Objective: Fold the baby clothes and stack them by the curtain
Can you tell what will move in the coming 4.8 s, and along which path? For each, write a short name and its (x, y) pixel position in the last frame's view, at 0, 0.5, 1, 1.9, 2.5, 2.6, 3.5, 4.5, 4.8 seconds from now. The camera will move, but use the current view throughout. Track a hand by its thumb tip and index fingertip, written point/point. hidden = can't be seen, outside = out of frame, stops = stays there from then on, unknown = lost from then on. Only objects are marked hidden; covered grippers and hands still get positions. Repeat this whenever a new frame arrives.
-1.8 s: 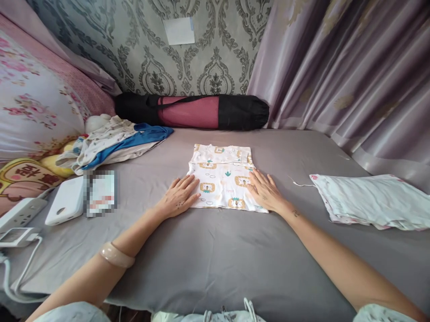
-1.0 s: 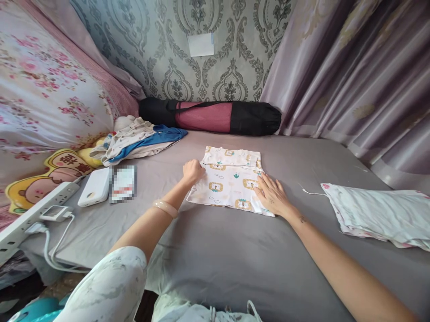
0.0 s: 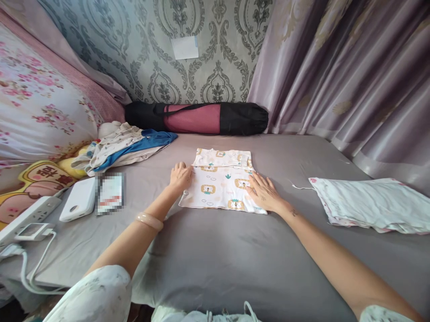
white lion-print baby shirt: (223, 180) (223, 180) (223, 180) (222, 180) (222, 179) (222, 179) (223, 174) (224, 165) (223, 164)
left hand: (191, 172)/(192, 170) (204, 180)/(202, 169) (223, 204)/(223, 186) (223, 208)/(219, 210) (198, 202)/(207, 200) (194, 201)/(203, 198) (188, 179)/(188, 179) (196, 153)/(196, 152) (197, 151)/(196, 150)
right hand: (248, 188)/(248, 177) (243, 186)/(243, 174) (228, 202)/(225, 187) (224, 211)/(224, 209) (254, 203)/(241, 199) (256, 204)/(241, 199) (259, 183)/(255, 182) (254, 154)/(252, 151) (255, 155)/(251, 152)

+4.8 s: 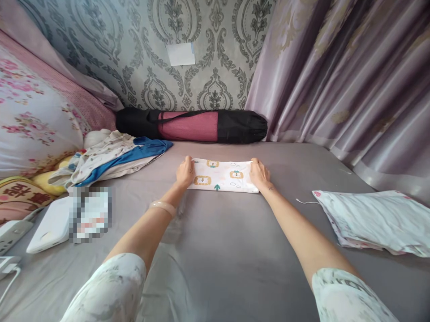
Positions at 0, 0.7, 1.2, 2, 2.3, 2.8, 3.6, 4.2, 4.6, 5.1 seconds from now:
left hand: (193, 162)/(193, 161) (193, 164)/(192, 165) (211, 171)/(209, 164) (219, 175)/(216, 165) (219, 172)/(217, 164) unknown
right hand: (255, 165)/(251, 162) (253, 166)/(254, 167) (241, 165)/(241, 161) (222, 175)/(220, 166) (224, 173)/(222, 164) unknown

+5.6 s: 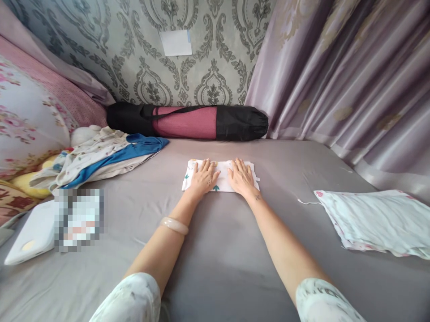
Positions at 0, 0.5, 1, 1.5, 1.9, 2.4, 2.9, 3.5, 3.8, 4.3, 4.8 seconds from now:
left hand: (218, 172)/(214, 162) (219, 175)/(216, 164) (196, 164)/(200, 158) (187, 164)/(191, 157) (181, 163)/(185, 156) (179, 162)/(183, 156) (176, 162)/(180, 156) (175, 162)/(179, 156) (182, 161)/(187, 154) (209, 173)/(210, 165) (206, 171)/(210, 162)
right hand: (230, 170)/(233, 162) (230, 171)/(233, 163) (210, 171)/(214, 162) (207, 170)/(211, 161) (197, 169)/(204, 160) (193, 167)/(196, 159) (187, 168)/(191, 160) (181, 174)/(186, 165) (192, 169)/(193, 160) (211, 173)/(212, 163) (215, 170)/(216, 161)

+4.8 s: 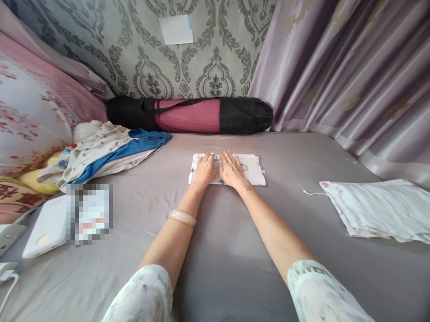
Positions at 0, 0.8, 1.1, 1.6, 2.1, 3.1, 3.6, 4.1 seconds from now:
white lion-print baby shirt: (226, 169) (226, 169) (226, 169) (226, 169) (226, 169) (225, 170) (227, 168) (232, 153)
left hand: (211, 165)/(215, 156) (219, 165)/(217, 157) (216, 164)/(213, 156) (215, 163)/(211, 156) (208, 162)/(206, 156) (202, 159)/(205, 155) (200, 157)/(202, 153) (199, 139)/(201, 137)
right hand: (221, 164)/(221, 155) (227, 163)/(227, 155) (233, 162)/(234, 156) (235, 161)/(236, 155) (245, 160)/(246, 155) (248, 157)/(245, 155) (252, 156)/(248, 155) (265, 143)/(259, 140)

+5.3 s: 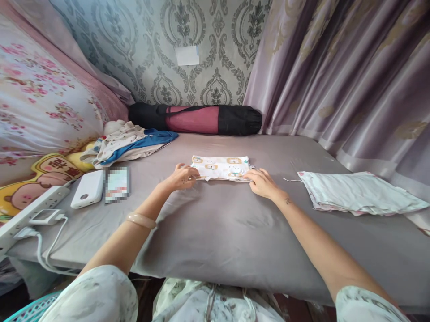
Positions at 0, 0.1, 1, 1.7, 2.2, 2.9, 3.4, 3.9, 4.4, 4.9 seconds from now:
left hand: (194, 179)/(199, 179) (200, 172)/(200, 175) (217, 166)/(213, 160) (207, 160)/(203, 154) (205, 162)/(200, 159) (216, 167)/(213, 161) (220, 164)/(217, 158) (221, 168)/(217, 162) (200, 158)/(204, 152) (197, 157)/(199, 152)
right hand: (254, 181)/(243, 179) (249, 176)/(242, 178) (231, 164)/(231, 160) (236, 160)/(239, 155) (236, 163)/(240, 159) unknown

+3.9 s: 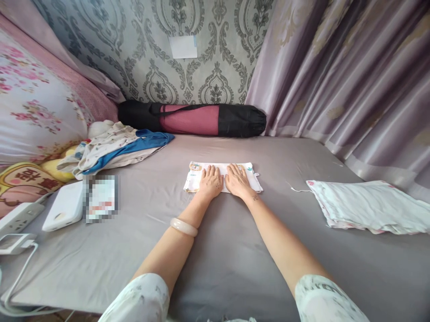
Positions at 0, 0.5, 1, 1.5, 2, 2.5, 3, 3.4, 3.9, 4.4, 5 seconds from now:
left hand: (222, 176)/(218, 169) (199, 165)/(203, 158) (195, 164)/(198, 157) (184, 163)/(189, 158) (183, 162)/(187, 158) (180, 156)/(186, 159) (201, 163)/(205, 158) (213, 172)/(212, 167) (214, 171)/(214, 164) (214, 173)/(213, 172) (207, 168)/(206, 161)
right hand: (228, 176)/(228, 167) (215, 172)/(219, 165) (214, 173)/(218, 166) (202, 173)/(206, 165) (198, 172)/(202, 165) (186, 174)/(189, 164) (210, 170)/(211, 162) (216, 174)/(215, 166) (222, 171)/(222, 163) unknown

